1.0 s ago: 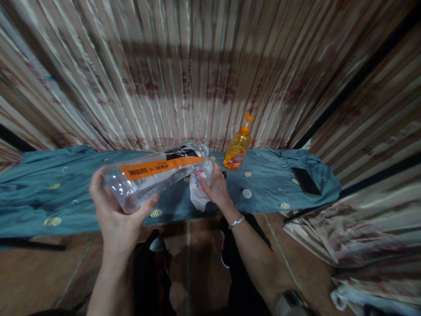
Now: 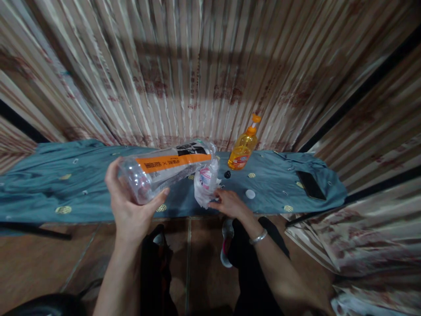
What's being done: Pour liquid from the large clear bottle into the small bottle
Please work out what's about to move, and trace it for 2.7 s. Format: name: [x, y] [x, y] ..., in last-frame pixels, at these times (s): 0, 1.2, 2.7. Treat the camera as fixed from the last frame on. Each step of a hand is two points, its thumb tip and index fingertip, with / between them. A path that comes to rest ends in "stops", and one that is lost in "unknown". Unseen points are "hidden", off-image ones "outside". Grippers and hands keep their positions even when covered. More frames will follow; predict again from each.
right hand: [207, 203]/[213, 198] [229, 181]/[226, 186] [205, 177]/[212, 169]

